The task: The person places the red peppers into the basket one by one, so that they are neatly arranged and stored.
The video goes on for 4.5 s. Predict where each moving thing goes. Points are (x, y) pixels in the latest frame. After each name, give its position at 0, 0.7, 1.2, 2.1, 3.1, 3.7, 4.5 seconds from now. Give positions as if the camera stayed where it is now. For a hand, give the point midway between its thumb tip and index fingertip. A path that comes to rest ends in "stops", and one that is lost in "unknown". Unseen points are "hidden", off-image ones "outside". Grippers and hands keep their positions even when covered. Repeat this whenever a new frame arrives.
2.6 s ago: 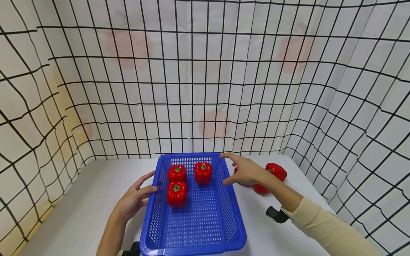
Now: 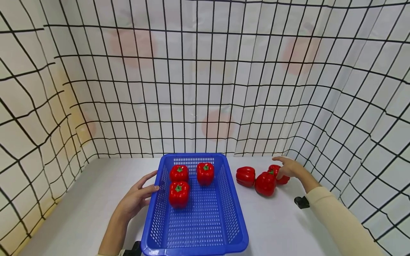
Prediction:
red bell pepper: (279, 174) (279, 174) (280, 173) (281, 159) (257, 156) (242, 159) (222, 170)
right hand: (278, 168) (278, 171) (279, 170) (282, 156) (257, 154) (243, 157) (225, 169)

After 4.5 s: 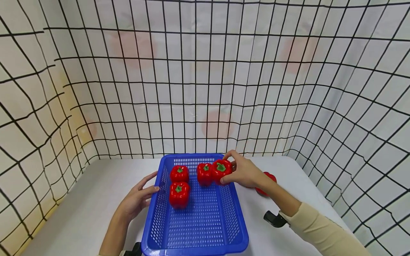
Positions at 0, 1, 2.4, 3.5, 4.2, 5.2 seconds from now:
red bell pepper: (222, 171) (211, 185) (209, 193) stops
right hand: (225, 170) (215, 184) (213, 190) (217, 180) (232, 171) (260, 169)

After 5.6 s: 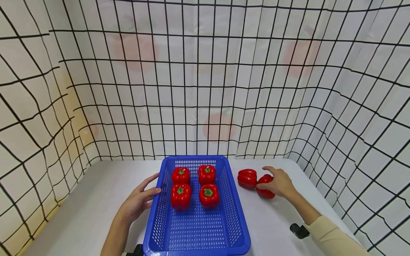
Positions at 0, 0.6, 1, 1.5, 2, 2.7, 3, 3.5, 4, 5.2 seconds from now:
red bell pepper: (267, 186) (267, 186) (266, 187) (268, 188) (270, 190) (271, 188) (269, 184) (255, 174) (239, 169) (208, 181)
right hand: (264, 178) (264, 182) (264, 182) (266, 184) (271, 186) (270, 186) (268, 183) (255, 174) (242, 168) (208, 183)

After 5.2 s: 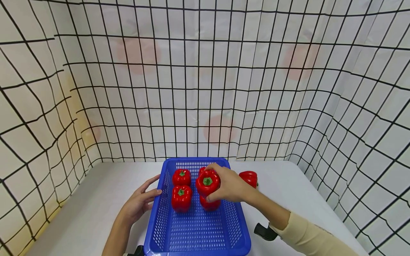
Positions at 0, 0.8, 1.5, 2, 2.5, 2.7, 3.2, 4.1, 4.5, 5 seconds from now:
red bell pepper: (208, 183) (188, 204) (180, 218) (179, 220) (178, 223) (178, 224) stops
right hand: (209, 184) (190, 206) (182, 217) (181, 220) (180, 224) (179, 225) (180, 222) (212, 185) (231, 171) (247, 165)

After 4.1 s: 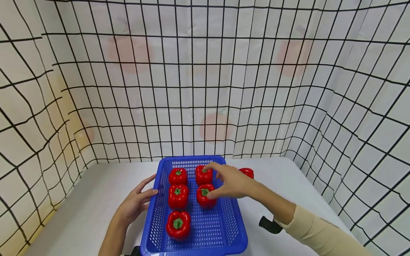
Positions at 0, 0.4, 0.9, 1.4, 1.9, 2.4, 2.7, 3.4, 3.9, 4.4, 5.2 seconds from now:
right hand: (209, 183) (228, 168) (243, 162) (253, 170) (252, 176) (251, 178) (252, 178) (252, 177) (253, 177) (254, 175) (244, 165)

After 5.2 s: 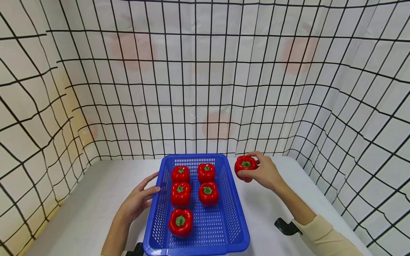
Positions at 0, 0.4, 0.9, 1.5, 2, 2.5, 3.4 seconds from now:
red bell pepper: (245, 168) (239, 170) (226, 178) (213, 196) (212, 207) (211, 211) (211, 217)
right hand: (246, 164) (238, 165) (224, 177) (212, 196) (209, 206) (208, 210) (208, 216)

